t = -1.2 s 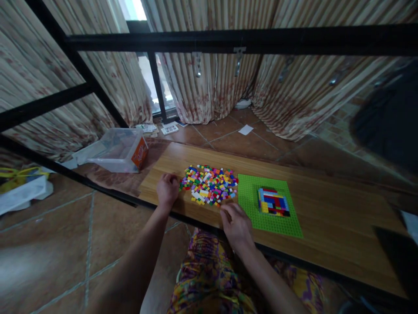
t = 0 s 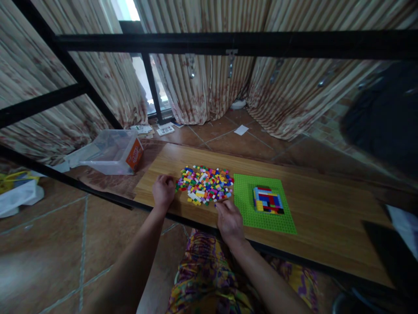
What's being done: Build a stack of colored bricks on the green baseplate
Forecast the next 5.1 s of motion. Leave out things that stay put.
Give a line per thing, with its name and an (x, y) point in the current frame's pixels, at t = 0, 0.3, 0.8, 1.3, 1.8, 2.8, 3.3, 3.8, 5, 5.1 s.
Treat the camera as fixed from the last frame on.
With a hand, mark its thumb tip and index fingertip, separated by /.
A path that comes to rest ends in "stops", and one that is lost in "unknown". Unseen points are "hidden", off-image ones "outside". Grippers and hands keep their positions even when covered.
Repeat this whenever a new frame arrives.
small orange brick: (216, 203) (217, 202) (245, 212) (274, 208) stops
small red brick: hidden hidden hidden hidden hidden hidden hidden (215, 203) (282, 212) (279, 211)
right hand: (220, 208)/(213, 206) (219, 205)/(214, 201) (248, 216)/(244, 214) (278, 213)/(274, 203) (276, 211)/(273, 201) (276, 216)/(272, 205) (220, 207)/(217, 203) (218, 205)/(213, 207) (286, 215)/(280, 211) (283, 213)/(276, 209)

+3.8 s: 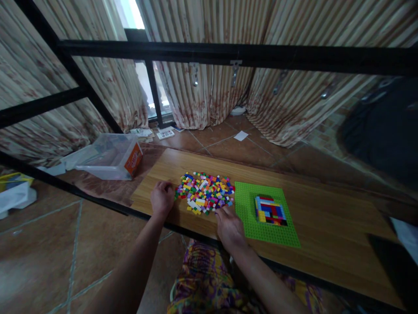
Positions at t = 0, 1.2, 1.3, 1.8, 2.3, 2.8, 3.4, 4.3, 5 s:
small red brick: (216, 212) (286, 224) (283, 223) (275, 219) (278, 221) (278, 221) (278, 221) (278, 221) hidden
small dark brick: hidden hidden hidden hidden hidden hidden hidden (230, 223) (281, 220)
right hand: (219, 215)/(213, 216) (290, 227)/(283, 223) (287, 225)/(280, 221) (280, 223)/(271, 220) (288, 229)/(283, 224) (281, 234)/(275, 222) (239, 224)/(234, 219) (233, 223)/(228, 224) (287, 225)/(282, 223)

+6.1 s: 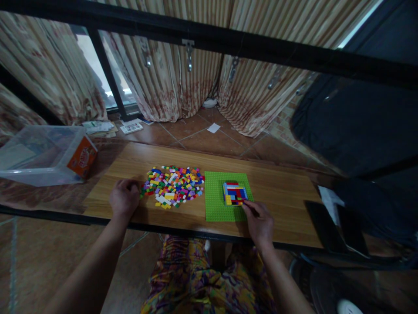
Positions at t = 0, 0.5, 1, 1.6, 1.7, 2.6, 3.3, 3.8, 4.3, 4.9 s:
green baseplate with brick structure: (231, 196) (231, 196) (231, 196) (232, 198) (236, 199) (241, 209) (241, 203) (238, 202) stops
right hand: (245, 205)/(244, 202) (247, 203)/(248, 200) (245, 202)/(245, 199) (227, 197)/(246, 181) (236, 198)/(249, 179) (250, 201)/(258, 193) (221, 195)/(242, 183) (221, 196)/(241, 184) (201, 184)/(199, 178) (195, 182)/(192, 181)

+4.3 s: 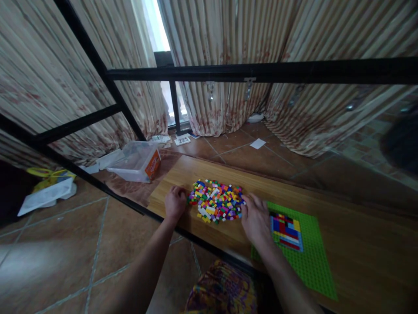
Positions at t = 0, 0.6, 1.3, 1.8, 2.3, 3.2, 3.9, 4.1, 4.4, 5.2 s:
long white brick: hidden hidden (218, 194) (221, 196) (214, 192) (278, 209) (275, 211) stops
right hand: (244, 204)/(241, 197) (237, 200)/(234, 198) (217, 194)/(214, 194) (222, 198)/(218, 194) (214, 192)/(213, 193) (282, 211)/(272, 208) (278, 213)/(271, 212) stops

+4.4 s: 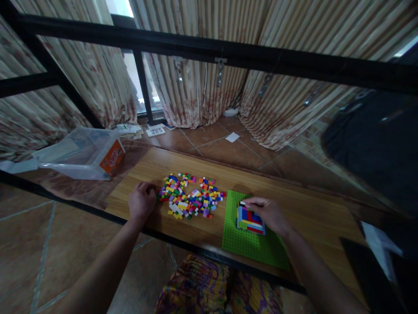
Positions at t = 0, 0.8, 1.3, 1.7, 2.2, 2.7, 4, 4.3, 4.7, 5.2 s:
small lavender brick: hidden hidden hidden hidden (205, 210) (248, 215) (254, 208) (251, 208) stops
right hand: (245, 205)/(241, 203) (244, 204)/(241, 204) (271, 208)/(266, 205) (214, 221)/(209, 220) (206, 212)/(203, 208) (251, 218)/(248, 213) (257, 204)/(260, 202) (253, 204)/(254, 203) (252, 204)/(251, 205) (250, 203)/(249, 205)

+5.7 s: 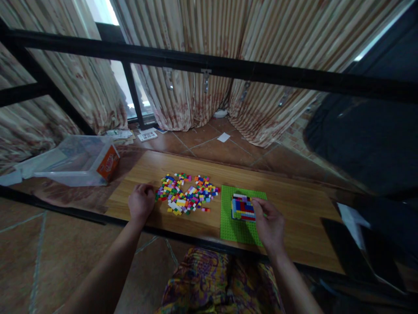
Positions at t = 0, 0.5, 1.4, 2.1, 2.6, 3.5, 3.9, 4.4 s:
small pale blue brick: hidden hidden (218, 205) (248, 199) (249, 197) (248, 198) (248, 198) hidden
right hand: (256, 203)/(251, 202) (207, 211)/(203, 208) (219, 208)/(217, 204) (247, 199)/(245, 199) (249, 197)/(244, 196) (248, 195)/(242, 200) (253, 193)/(244, 197) (243, 202)/(238, 201)

